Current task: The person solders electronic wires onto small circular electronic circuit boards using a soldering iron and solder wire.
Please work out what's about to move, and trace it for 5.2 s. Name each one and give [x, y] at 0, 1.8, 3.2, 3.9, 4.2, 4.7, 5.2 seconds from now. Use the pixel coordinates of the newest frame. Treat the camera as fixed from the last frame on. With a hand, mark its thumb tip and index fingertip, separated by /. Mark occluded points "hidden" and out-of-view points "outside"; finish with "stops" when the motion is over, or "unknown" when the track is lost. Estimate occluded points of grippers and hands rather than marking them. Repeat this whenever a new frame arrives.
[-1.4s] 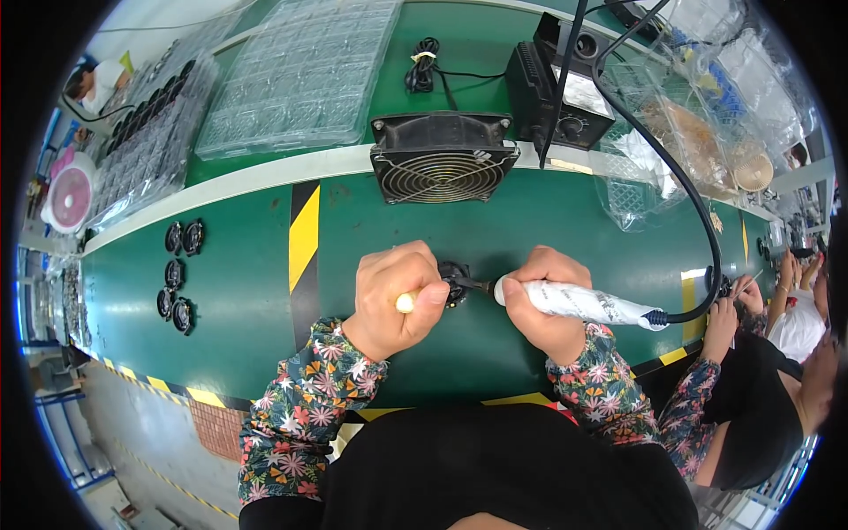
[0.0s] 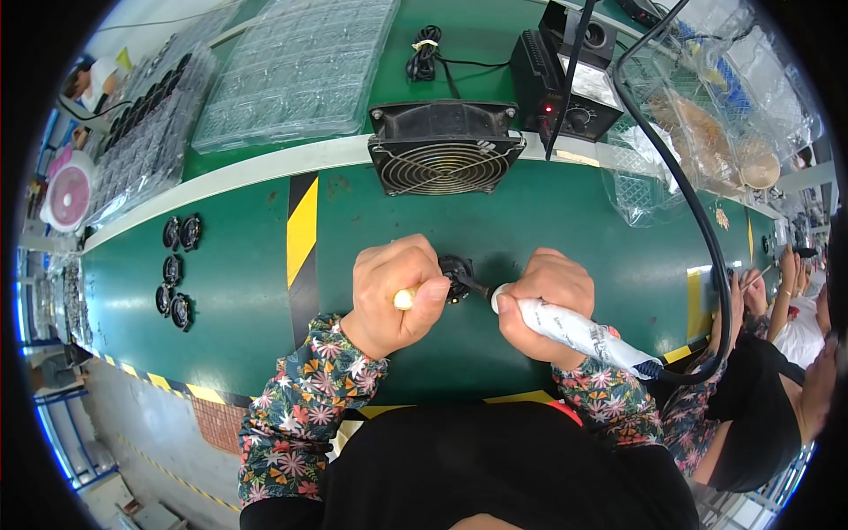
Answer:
white-wrapped soldering iron: [570, 329] hidden [568, 317] [579, 310] [586, 300] [589, 293] [600, 285]
yellow-handled pick tool: [404, 299] [408, 297] [408, 296] [383, 312] [338, 300] [335, 298] [350, 298]
round black circuit board part: [453, 278] [453, 278] [453, 278] [453, 278] [449, 274] [451, 270] [464, 265]
left hand: [462, 277]/[435, 287] [455, 274]/[436, 287] [453, 271]/[436, 284] [431, 291]/[425, 281] [448, 310]/[458, 282] [446, 305]/[456, 283] [458, 301]/[458, 274]

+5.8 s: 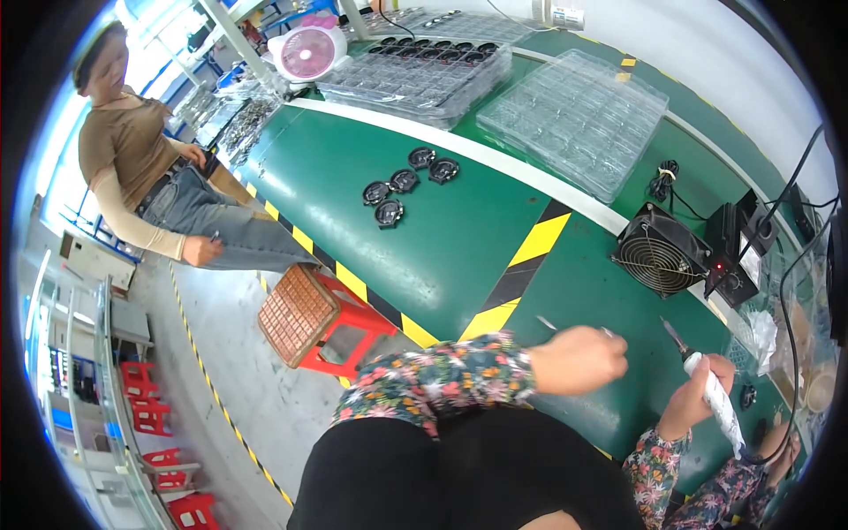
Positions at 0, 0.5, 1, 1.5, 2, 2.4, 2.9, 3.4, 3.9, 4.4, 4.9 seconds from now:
white-wrapped soldering iron: [712, 392] [704, 393] [705, 394] [693, 393] [687, 381] [703, 373] [701, 374] [687, 384] stops
yellow-handled pick tool: [550, 325] [402, 244] [464, 278] [535, 295] [533, 293] [589, 277] [597, 308] stops
round black circuit board part: [388, 213] [390, 212] [555, 276] [617, 329] [617, 324] [632, 323] stops
left hand: [607, 372]/[605, 369] [417, 238]/[398, 216] [553, 300]/[543, 294] [597, 353]/[615, 342] [599, 343]/[614, 330] [630, 274]/[631, 275] [628, 306]/[618, 312] [635, 316]/[620, 318] stops
right hand: [709, 363]/[709, 367] [695, 360]/[697, 368] [696, 360]/[698, 367] [679, 355]/[682, 362] [668, 342]/[674, 349] [678, 340]/[686, 344] [679, 346]/[684, 350] [660, 346]/[671, 356] [658, 344]/[666, 351] stops

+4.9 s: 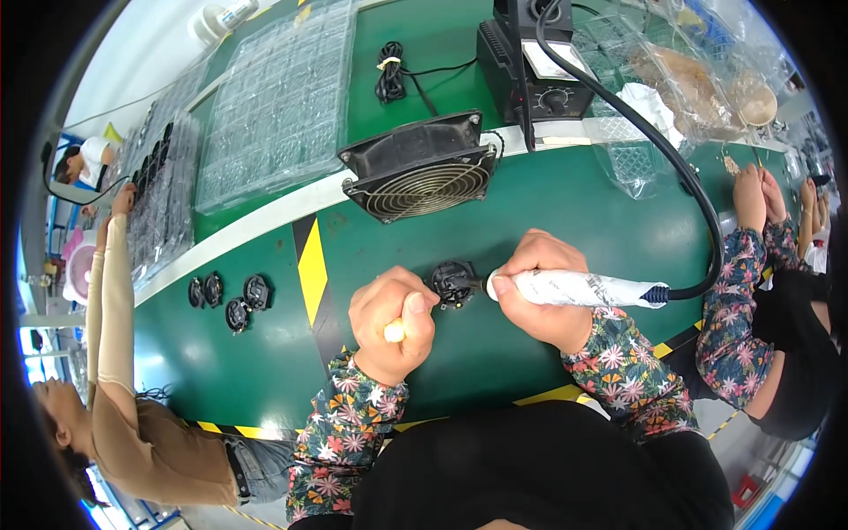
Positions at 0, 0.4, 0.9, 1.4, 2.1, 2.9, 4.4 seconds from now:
white-wrapped soldering iron: [567, 288] [567, 302] [565, 307] [567, 303] [570, 291] stops
yellow-handled pick tool: [395, 331] [395, 330] [393, 329] [397, 324] [408, 307] [413, 291] [421, 287]
left hand: [430, 289]/[427, 308] [430, 287]/[424, 307] [428, 286]/[423, 306] [434, 281]/[425, 303] [438, 269]/[434, 290] [449, 256]/[427, 281] [446, 252]/[440, 277]

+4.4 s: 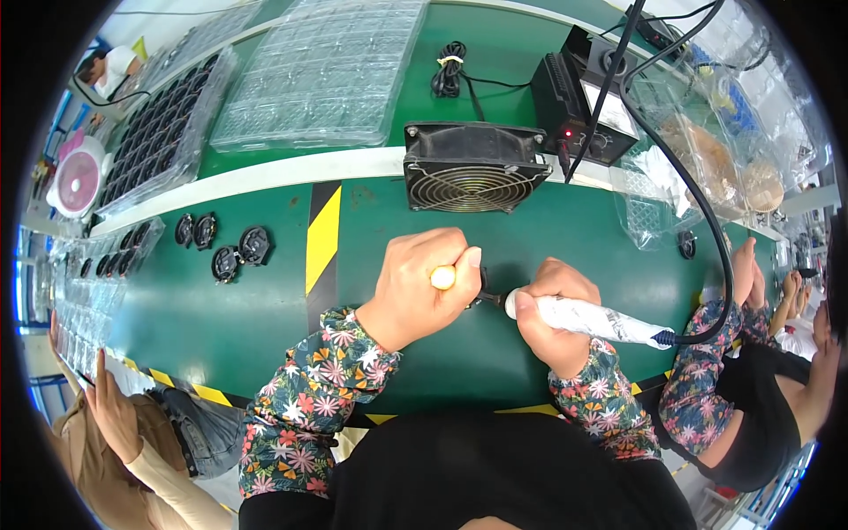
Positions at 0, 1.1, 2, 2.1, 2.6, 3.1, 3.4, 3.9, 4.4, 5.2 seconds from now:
white-wrapped soldering iron: [583, 317] [588, 300] [640, 284] [635, 284] [617, 297] [597, 312] [596, 316] [599, 328] [589, 327] [587, 312]
yellow-handled pick tool: [443, 277] [335, 302] [467, 296] [456, 300] [318, 351] [274, 272] [261, 264] [321, 277] [342, 290] [406, 327]
round black circuit board part: [477, 286] [454, 274] hidden hidden hidden [682, 264] stops
round black circuit board part: [256, 245] [256, 245] [256, 245] [256, 245] [256, 245] [255, 242] [249, 234] [323, 244] [453, 293] [467, 296]
left hand: [477, 250]/[461, 272] [450, 307]/[460, 276] [549, 340]/[546, 323] [539, 342]/[533, 328] [401, 316]/[392, 313] [287, 262]/[265, 236] [272, 256]/[259, 226] [320, 277]/[329, 248] [439, 322]/[448, 300] [437, 309]/[436, 298]
right hand: [520, 296]/[539, 300] [539, 274]/[552, 284] [618, 252]/[619, 255] [607, 256]/[610, 254] [585, 271]/[590, 275] [559, 284]/[571, 286] [551, 289]/[563, 288] [544, 299]/[563, 300] [534, 301]/[548, 303] [530, 293]/[544, 296]

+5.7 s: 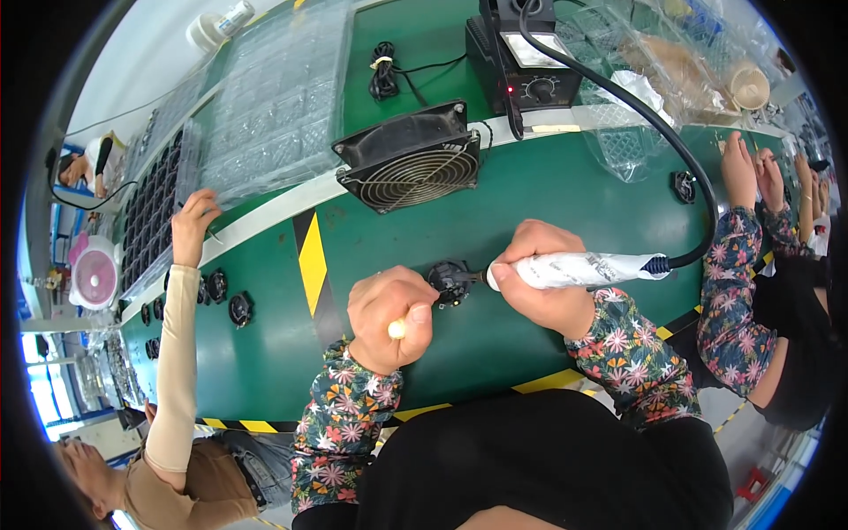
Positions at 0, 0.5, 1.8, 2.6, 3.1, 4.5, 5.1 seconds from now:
yellow-handled pick tool: [398, 329] [395, 329] [398, 320] [410, 314] [405, 313] [402, 311] [399, 304]
left hand: [432, 299]/[428, 302] [434, 291]/[425, 304] [435, 282]/[429, 297] [438, 278]/[432, 298] [439, 274]/[424, 297] [432, 271]/[429, 291] [427, 266]/[426, 288]
right hand: [501, 266]/[513, 270] [493, 268]/[509, 269] [489, 279]/[515, 279] [502, 270]/[521, 270] [501, 267]/[522, 269] [503, 271]/[520, 270] [499, 276]/[522, 277]

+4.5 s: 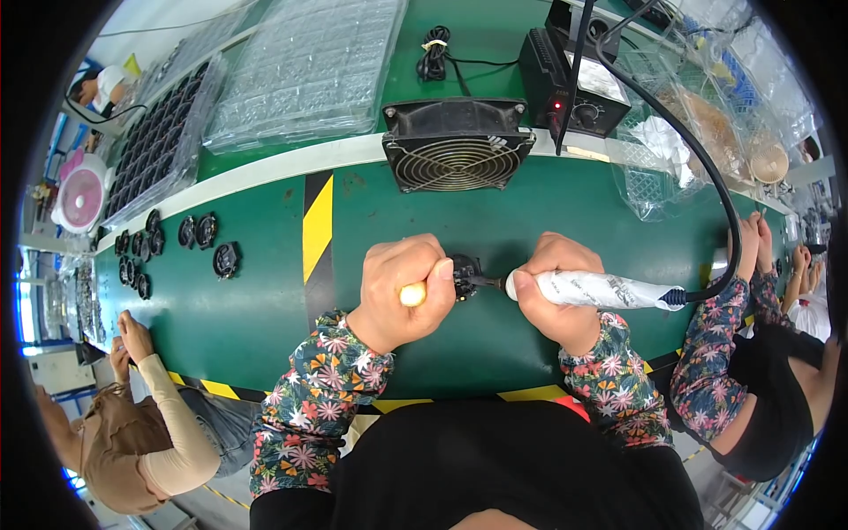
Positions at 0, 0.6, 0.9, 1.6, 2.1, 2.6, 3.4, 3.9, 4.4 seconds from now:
white-wrapped soldering iron: [586, 289] [583, 292] [579, 290] [583, 297] [607, 289] [657, 266] [616, 276] [619, 275] [596, 288]
yellow-handled pick tool: [413, 294] [411, 286] [413, 282] [418, 287] [338, 305] [495, 282] [248, 284] [324, 337] [344, 338]
round black circuit board part: [227, 260] [227, 260] [227, 260] [227, 260] [227, 260] [227, 260] [228, 264] [388, 269] [449, 276]
left hand: [456, 259]/[445, 279] [451, 252]/[442, 275] [452, 250]/[440, 274] [462, 260]/[437, 279] [447, 302]/[454, 273] [574, 307]/[578, 294] [254, 269]/[238, 255] [389, 291]/[391, 265] [450, 308]/[452, 280]
right hand: [521, 275]/[539, 277] [516, 279]/[539, 284] [516, 278]/[534, 282] [516, 283]/[535, 287] [554, 260]/[565, 264] [623, 225]/[627, 226] [573, 247]/[582, 249] [582, 245]/[587, 249] [540, 262]/[551, 266]

